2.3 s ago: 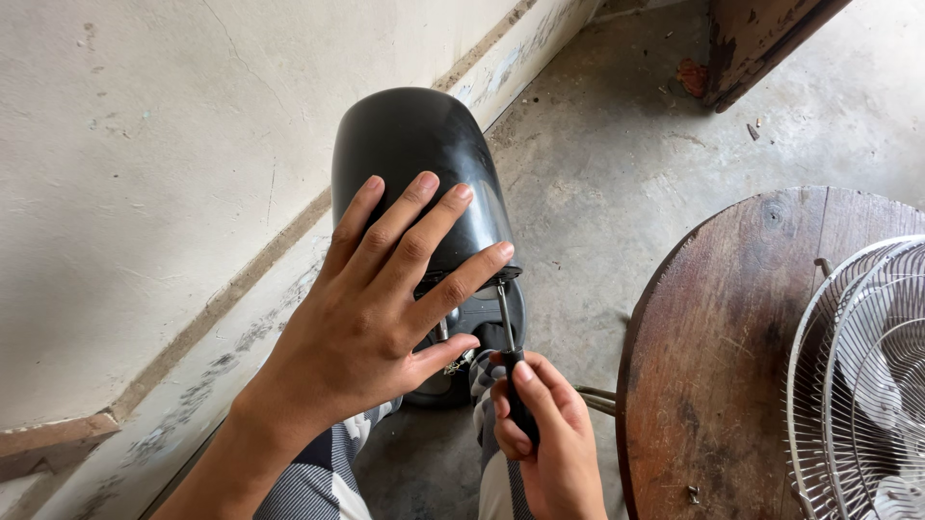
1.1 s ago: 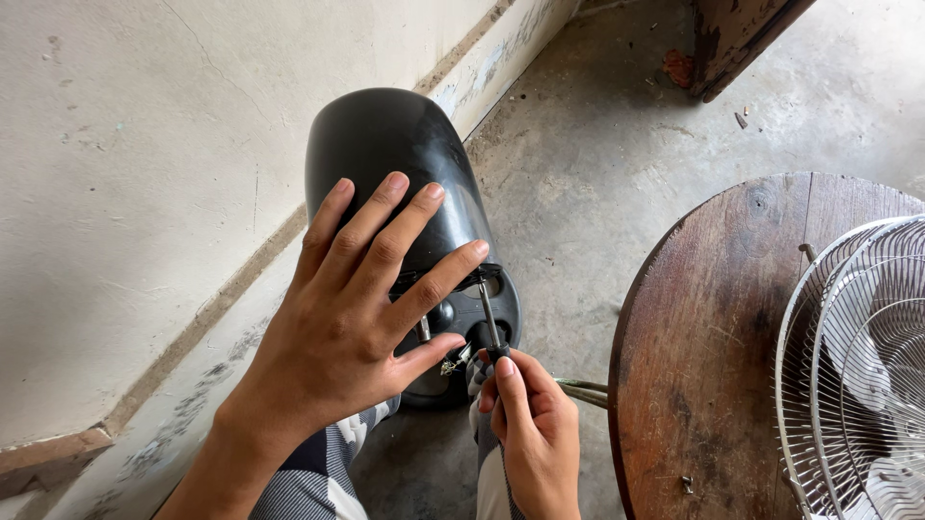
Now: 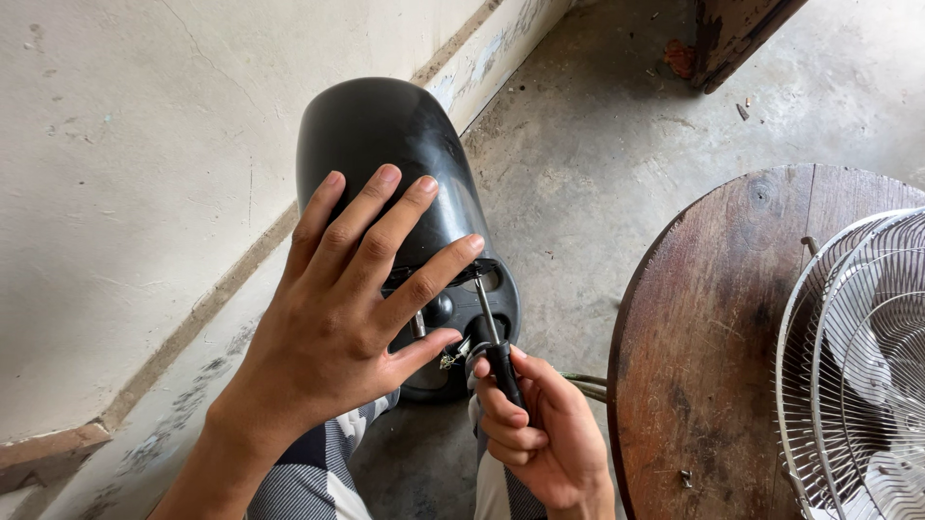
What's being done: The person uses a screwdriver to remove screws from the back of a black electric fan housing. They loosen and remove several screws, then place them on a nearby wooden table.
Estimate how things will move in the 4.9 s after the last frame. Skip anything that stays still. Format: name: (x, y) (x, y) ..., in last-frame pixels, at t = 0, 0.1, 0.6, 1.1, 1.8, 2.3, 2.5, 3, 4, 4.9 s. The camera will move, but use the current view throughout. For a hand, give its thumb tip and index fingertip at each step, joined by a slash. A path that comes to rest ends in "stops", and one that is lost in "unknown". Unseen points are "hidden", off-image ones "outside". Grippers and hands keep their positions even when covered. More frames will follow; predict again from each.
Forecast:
right hand: (521, 350)/(479, 370) (526, 350)/(481, 366) (507, 362)/(514, 352) (516, 361)/(499, 361) (527, 352)/(489, 360) (531, 348)/(490, 367) (527, 346)/(492, 365) (518, 356)/(495, 353) (523, 350)/(485, 359) (529, 340)/(493, 357)

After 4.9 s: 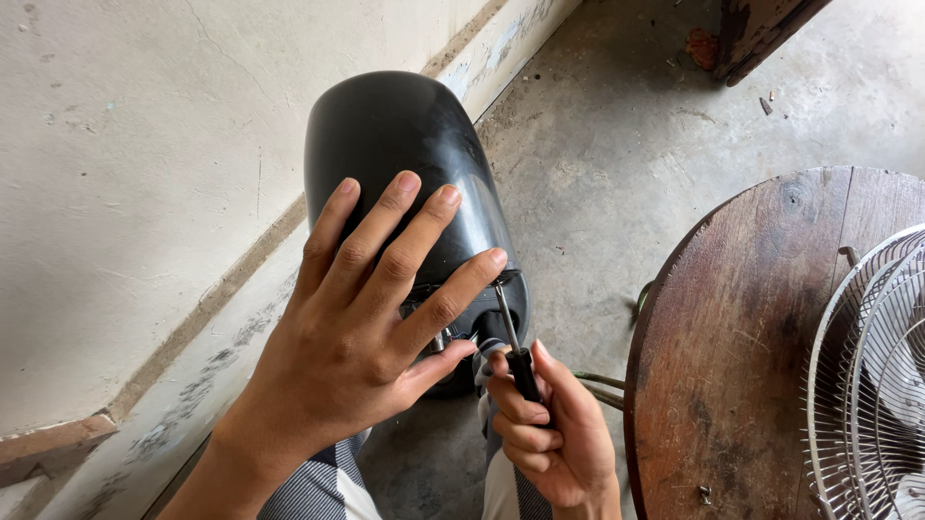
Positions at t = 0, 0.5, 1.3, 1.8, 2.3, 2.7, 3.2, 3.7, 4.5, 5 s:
right hand: (541, 347)/(502, 364) (516, 369)/(524, 341) (540, 359)/(506, 352) (550, 349)/(512, 356) (533, 359)/(511, 349) (504, 369)/(519, 340) (521, 367)/(505, 342) (535, 356)/(492, 360) (541, 344)/(504, 367) (500, 370)/(499, 344)

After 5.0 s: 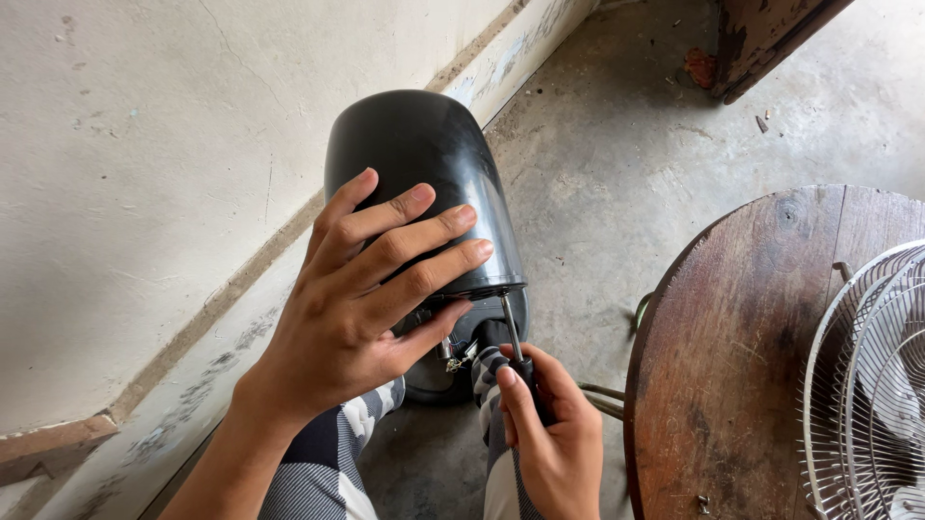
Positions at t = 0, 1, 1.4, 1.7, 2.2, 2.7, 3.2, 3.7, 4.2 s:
right hand: (506, 373)/(504, 348) (541, 359)/(504, 370) (548, 356)/(514, 375) (543, 353)/(512, 373) (513, 369)/(532, 347) (524, 369)/(502, 359) (543, 358)/(506, 378) (540, 351)/(501, 374) (513, 372)/(534, 356)

